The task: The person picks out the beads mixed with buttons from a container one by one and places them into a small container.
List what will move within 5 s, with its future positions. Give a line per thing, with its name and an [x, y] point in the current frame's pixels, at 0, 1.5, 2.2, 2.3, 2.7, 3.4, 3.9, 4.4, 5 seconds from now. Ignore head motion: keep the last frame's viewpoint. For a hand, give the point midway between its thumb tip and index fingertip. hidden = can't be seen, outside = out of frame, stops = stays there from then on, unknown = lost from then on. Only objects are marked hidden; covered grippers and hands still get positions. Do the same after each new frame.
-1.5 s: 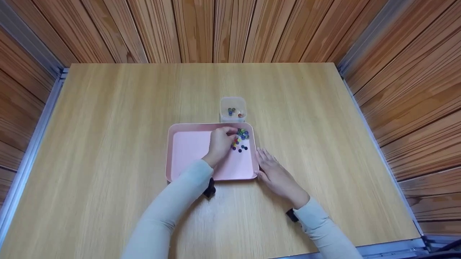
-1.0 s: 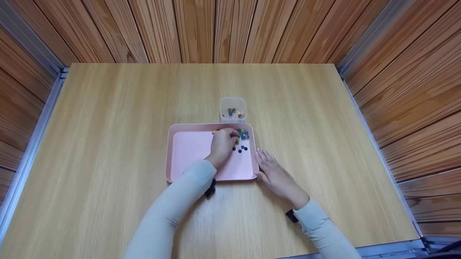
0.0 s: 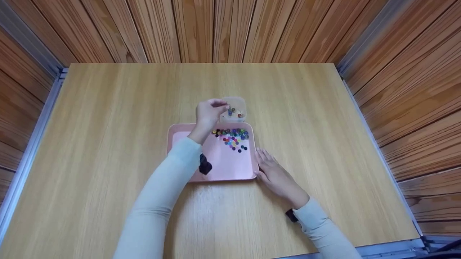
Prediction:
small brown bead: hidden hidden hidden hidden [226, 131] [219, 112] [229, 103] [233, 109] [223, 110]
left hand: [231, 106] [229, 127] [228, 132] [228, 132] [229, 133] [221, 112] [232, 104] [236, 109] [244, 122]

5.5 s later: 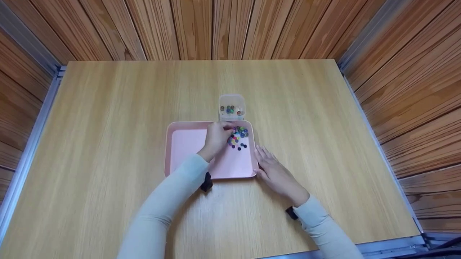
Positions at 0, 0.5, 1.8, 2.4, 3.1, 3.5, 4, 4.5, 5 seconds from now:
small green bead: hidden [234, 129] [223, 106] [230, 102] hidden hidden hidden hidden hidden
left hand: [238, 129] [237, 132] [224, 107] [234, 104] [233, 116] [232, 125] [233, 128] stops

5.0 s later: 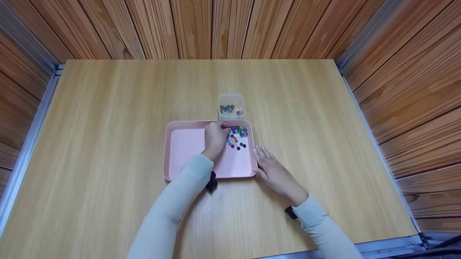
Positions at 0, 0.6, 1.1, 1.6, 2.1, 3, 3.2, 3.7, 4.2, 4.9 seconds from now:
small dark bead: [228, 128] [226, 120] [227, 105] [231, 108] hidden hidden hidden hidden hidden hidden
small blue bead: hidden hidden hidden hidden hidden hidden hidden hidden [242, 133] [227, 110]
left hand: [233, 129] [228, 120] [230, 107] [234, 111] [242, 122] [243, 135] [245, 135] [246, 136] [246, 136] [230, 111]

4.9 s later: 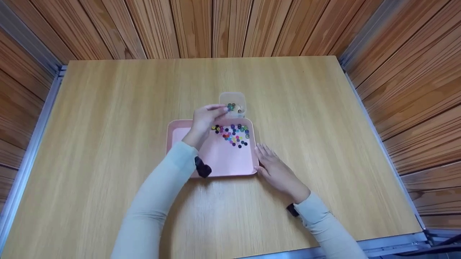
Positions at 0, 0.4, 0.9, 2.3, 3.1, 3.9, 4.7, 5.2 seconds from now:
small blue bead: [228, 108] [230, 99] [234, 105] hidden hidden hidden hidden hidden
small reddish bead: hidden hidden hidden hidden hidden [235, 116] [234, 104] [236, 104]
left hand: [230, 108] [234, 102] [237, 107] [243, 133] [253, 136] [237, 116] [235, 107] [240, 109]

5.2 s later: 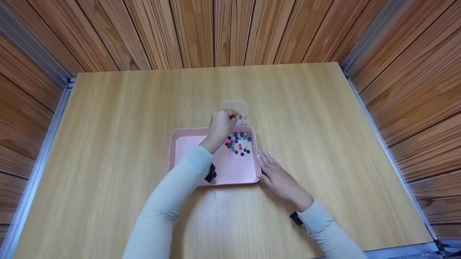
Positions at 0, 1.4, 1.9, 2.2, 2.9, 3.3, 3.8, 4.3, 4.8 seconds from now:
small blue bead: hidden hidden hidden [250, 139] [233, 126] [227, 116] [231, 109] hidden hidden
left hand: [241, 117] [253, 139] [253, 139] [254, 140] [234, 126] [228, 116] [234, 113] [241, 118] [245, 130]

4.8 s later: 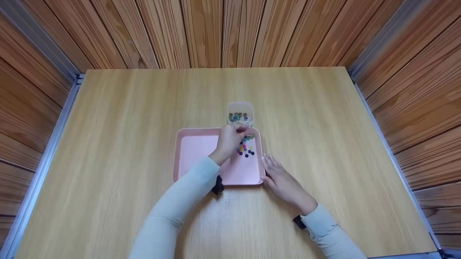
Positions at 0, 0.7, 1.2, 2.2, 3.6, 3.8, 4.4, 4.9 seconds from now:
small dark green bead: hidden hidden hidden [247, 134] [238, 108] hidden hidden hidden
left hand: [250, 131] [241, 135] [250, 136] [251, 135] [242, 111] [241, 115] [240, 128] [241, 136]

